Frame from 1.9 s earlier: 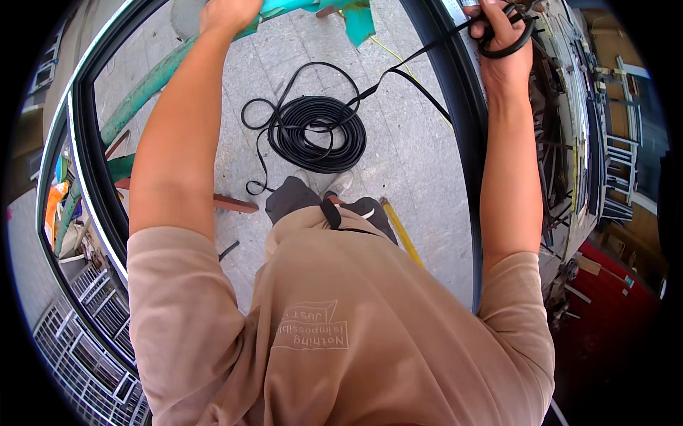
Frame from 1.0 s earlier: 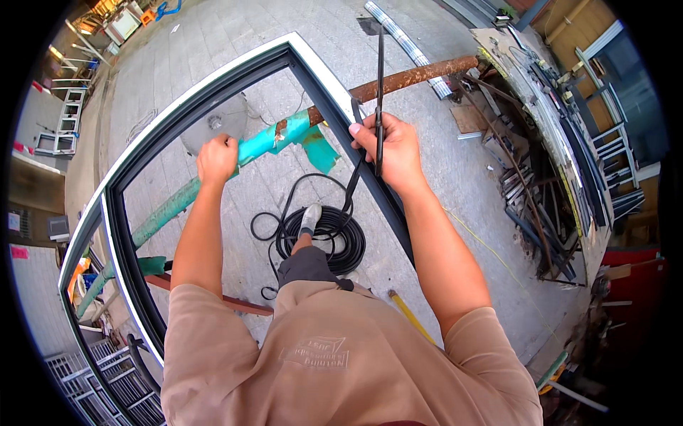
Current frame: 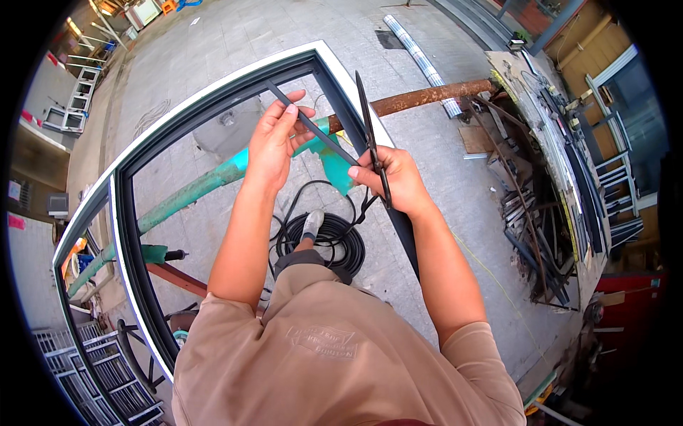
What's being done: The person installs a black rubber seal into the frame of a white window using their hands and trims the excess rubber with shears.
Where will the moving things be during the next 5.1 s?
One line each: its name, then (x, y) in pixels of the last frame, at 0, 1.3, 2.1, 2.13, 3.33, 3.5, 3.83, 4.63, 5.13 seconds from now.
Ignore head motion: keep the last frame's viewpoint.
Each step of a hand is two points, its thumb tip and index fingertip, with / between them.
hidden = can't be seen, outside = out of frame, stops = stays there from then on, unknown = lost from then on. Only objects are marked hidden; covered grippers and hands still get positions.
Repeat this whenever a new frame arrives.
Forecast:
large black shears: (372, 144) (414, 124) (405, 128) (405, 127) (391, 132) (385, 133) (378, 139) (395, 129) (387, 130)
black rubber seal strip: (339, 149) (370, 177) (370, 183) (372, 183) (364, 159) (358, 151) (354, 150) (369, 189) (356, 191)
left hand: (292, 106)/(304, 96) (371, 193)/(371, 175) (353, 193)/(359, 179) (352, 184)/(359, 172) (338, 113)/(335, 112) (340, 113)/(337, 111) (334, 113)/(341, 106) (365, 209)/(377, 197) (354, 235)/(350, 206)
right hand: (350, 174)/(359, 175) (376, 146)/(373, 148) (372, 151)/(371, 156) (372, 151)/(371, 156) (368, 156)/(360, 164) (363, 159)/(359, 166) (355, 169)/(359, 174) (364, 158)/(364, 156) (357, 152)/(357, 155)

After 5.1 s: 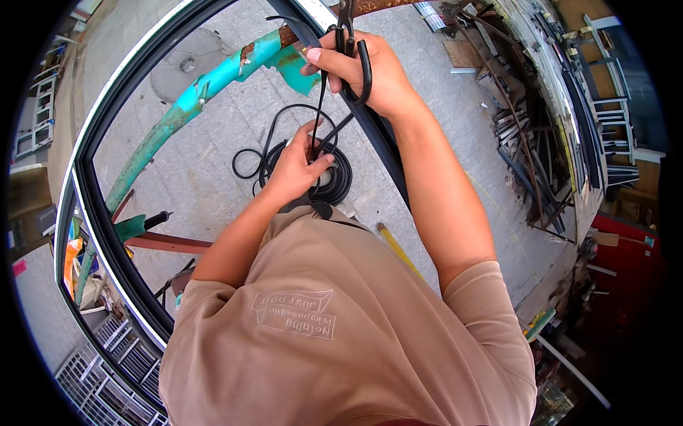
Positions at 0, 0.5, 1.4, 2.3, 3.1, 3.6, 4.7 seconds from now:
large black shears: (346, 27) (371, 20) (355, 22) (323, 44) (294, 64) (295, 53) (291, 76)
black rubber seal strip: (320, 106) (312, 105) (319, 120) (330, 126) (259, 154) (253, 141) (254, 124)
left hand: (328, 158)/(320, 125) (292, 148)/(299, 130) (277, 134)/(287, 120) (271, 130)/(275, 107) (220, 95)/(239, 82) (228, 79)/(251, 72) (234, 57)/(253, 57)
right hand: (308, 58)/(312, 63) (324, 37)/(322, 50) (312, 50)/(319, 63) (300, 78)/(317, 79) (290, 99)/(319, 100) (281, 89)/(314, 94) (276, 86)/(306, 117)

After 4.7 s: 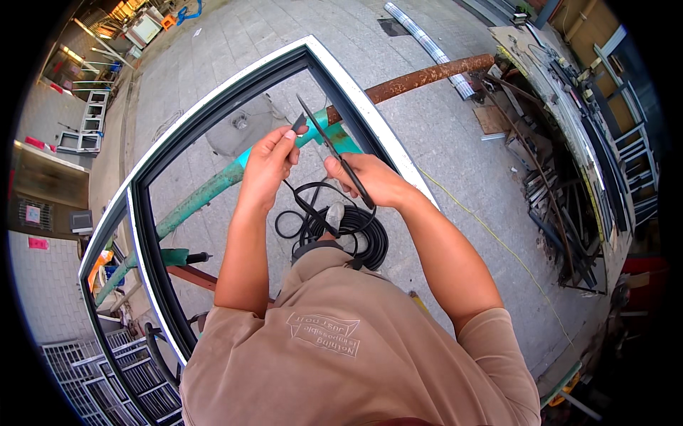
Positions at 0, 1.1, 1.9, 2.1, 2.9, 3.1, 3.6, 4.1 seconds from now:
large black shears: (335, 152) (334, 150) (336, 149) (335, 148) (332, 148) (331, 149) (352, 130) (353, 140)
black rubber seal strip: (304, 190) (317, 177) (317, 183) (317, 183) (318, 182) (317, 183) (329, 177) (330, 157)
left hand: (290, 132)/(305, 133) (305, 123)/(308, 123) (307, 122)/(309, 125) (308, 121)/(309, 124) (305, 123)/(306, 123) (302, 123)/(305, 124) (298, 123)/(314, 119) (293, 119)/(310, 113)
right hand: (323, 160)/(346, 187) (322, 160)/(346, 180) (322, 158)/(347, 178) (322, 158)/(349, 179) (317, 165)/(347, 179) (316, 164)/(347, 179) (327, 160)/(339, 164) (333, 161)/(339, 165)

